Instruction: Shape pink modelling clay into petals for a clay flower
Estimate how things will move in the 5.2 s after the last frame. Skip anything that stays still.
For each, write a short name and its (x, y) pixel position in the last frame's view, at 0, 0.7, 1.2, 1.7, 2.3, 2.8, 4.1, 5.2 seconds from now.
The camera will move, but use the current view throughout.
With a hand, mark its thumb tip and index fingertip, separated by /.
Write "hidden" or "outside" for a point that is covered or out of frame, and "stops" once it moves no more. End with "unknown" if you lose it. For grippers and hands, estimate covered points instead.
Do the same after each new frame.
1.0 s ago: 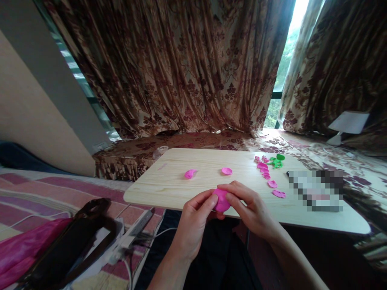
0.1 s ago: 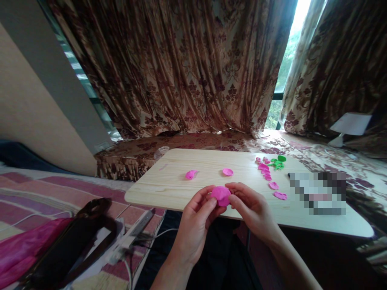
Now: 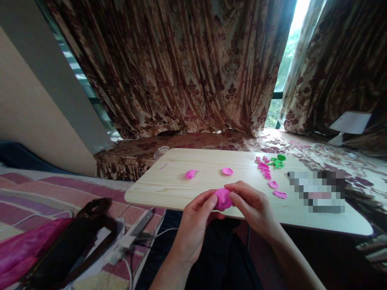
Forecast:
round domed pink clay piece: (223, 199) (221, 197) (224, 202) (224, 193) (226, 183) hidden (233, 183) (233, 183)
pink clay lump: (191, 175) (191, 175) (191, 175) (191, 175) (191, 172) (220, 189) (228, 188) (231, 195)
left hand: (217, 198)/(220, 191) (219, 200)/(220, 190) (223, 202)/(225, 193) (222, 195)/(222, 189) (197, 173)/(194, 173) (219, 185)/(223, 189) (230, 187)/(231, 194) (230, 190)/(232, 203)
right hand: (231, 196)/(224, 189) (231, 194)/(224, 189) (231, 191)/(225, 196) (234, 182)/(226, 178) (232, 181)/(229, 177) (223, 186)/(220, 186) (231, 200)/(229, 182) (230, 197)/(227, 200)

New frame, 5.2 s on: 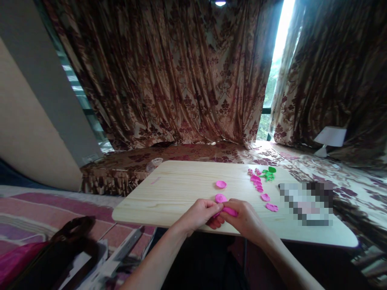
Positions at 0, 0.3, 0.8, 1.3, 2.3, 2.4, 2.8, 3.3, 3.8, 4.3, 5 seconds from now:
pink clay lump: (224, 210) (222, 210) (216, 209) (214, 208) (201, 208) (205, 207) (203, 206) (201, 204) (198, 202) stops
left hand: (223, 204)/(225, 219) (218, 210)/(217, 216) (218, 207)/(217, 214) (211, 198)/(215, 195) (206, 196)/(209, 198) (211, 194)/(214, 193) (201, 186)/(211, 179) (201, 187)/(207, 177) (192, 183)/(203, 175) (193, 187)/(206, 180) (188, 182)/(199, 173)
right hand: (223, 212)/(220, 215) (230, 209)/(228, 212) (226, 202)/(223, 205) (213, 208)/(209, 199) (234, 206)/(226, 199) (226, 201)/(220, 193) (200, 203)/(198, 185) (195, 198)/(194, 180) (198, 199)/(194, 184) (189, 210)/(186, 187) (197, 204)/(192, 184)

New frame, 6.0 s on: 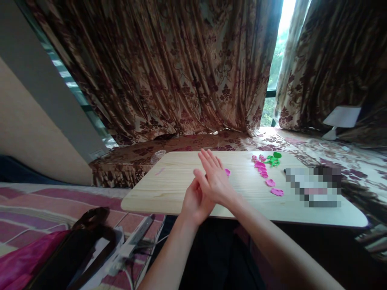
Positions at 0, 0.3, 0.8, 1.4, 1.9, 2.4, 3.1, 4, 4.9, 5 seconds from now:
left hand: (199, 170)/(208, 161) (197, 168)/(207, 158) (206, 168)/(219, 162) (200, 160)/(212, 149) (189, 159)/(197, 147) unknown
right hand: (198, 180)/(197, 161) (193, 196)/(190, 174) (207, 184)/(204, 164) (199, 171)/(197, 149) (182, 184)/(175, 159) (189, 191)/(189, 172) (238, 194)/(235, 181) (232, 192)/(224, 186) (224, 185)/(217, 184) (223, 185)/(217, 185)

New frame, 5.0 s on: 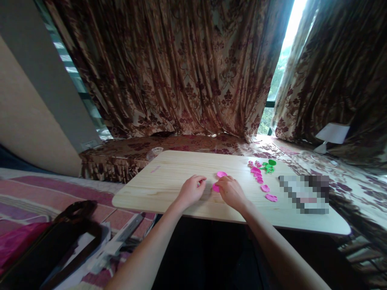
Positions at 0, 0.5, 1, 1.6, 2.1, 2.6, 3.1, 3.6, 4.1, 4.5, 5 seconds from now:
pink clay lump: hidden hidden hidden hidden hidden (194, 175) (200, 173) (206, 171) (211, 170) (222, 177) (223, 173)
left hand: (206, 183)/(209, 181) (204, 172)/(217, 167) (203, 150)/(215, 146) (193, 159)/(203, 151) (193, 163)/(199, 157) (188, 162)/(196, 154) (198, 162)/(210, 155) unknown
right hand: (221, 186)/(215, 186) (199, 188)/(197, 171) (199, 161)/(197, 147) (194, 176)/(193, 157) (197, 167)/(205, 150) (196, 167)/(198, 150) (207, 163)/(215, 146) (213, 162)/(219, 147) (210, 166)/(215, 149) (230, 156)/(225, 151) (230, 166)/(225, 165)

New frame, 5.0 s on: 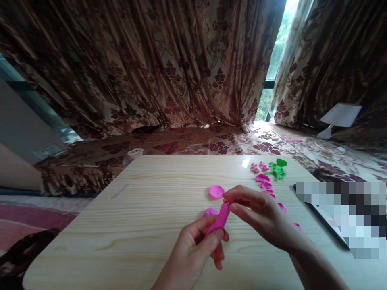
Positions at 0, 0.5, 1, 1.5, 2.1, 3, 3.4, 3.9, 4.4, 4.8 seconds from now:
pink clay lump: (220, 222) (212, 214) (207, 206) (207, 205) (213, 216) (193, 205) (207, 206) (213, 207) (190, 196) (212, 205)
left hand: (225, 228)/(232, 224) (215, 223)/(205, 205) (216, 215)/(213, 202) (210, 206)/(207, 190) (216, 213)/(210, 208) (193, 202)/(193, 199) (212, 203)/(208, 200) (218, 206)/(219, 199) (187, 198)/(187, 191) (217, 208)/(214, 195)
right hand: (232, 207)/(223, 203) (228, 217)/(222, 203) (212, 227)/(207, 216) (215, 224)/(210, 213) (221, 227)/(212, 214) (245, 191)/(242, 182) (219, 213)/(210, 200) (224, 208)/(220, 207) (274, 187)/(269, 179) (222, 205)/(217, 198)

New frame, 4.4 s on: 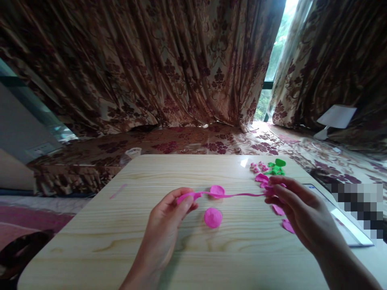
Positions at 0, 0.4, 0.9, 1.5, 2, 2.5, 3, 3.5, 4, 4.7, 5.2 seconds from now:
pink clay lump: (192, 197) (215, 205) (187, 195) (201, 210) (194, 211) (202, 218) (204, 222) (206, 227) (208, 233) (219, 228) (227, 223)
small pink clay lump: hidden hidden (266, 201) hidden hidden (244, 222) (249, 222) (249, 222) (249, 222) (249, 222) hidden
left hand: (189, 198)/(189, 191) (219, 208)/(216, 195) (194, 197)/(193, 191) (215, 199)/(222, 198) (198, 189)/(208, 199) (207, 193)/(208, 183) (181, 204)/(192, 185) (164, 213)/(183, 191) (186, 204)/(210, 189) (221, 221)/(226, 218) (221, 224)/(231, 220)
right hand: (276, 187)/(271, 179) (225, 205)/(219, 198) (263, 192)/(257, 189) (252, 190)/(243, 191) (253, 194)/(243, 203) (234, 218)/(233, 190) (180, 240)/(192, 194) (180, 236)/(180, 200) (195, 226)/(212, 182) (237, 214)/(223, 202) (231, 216)/(226, 212)

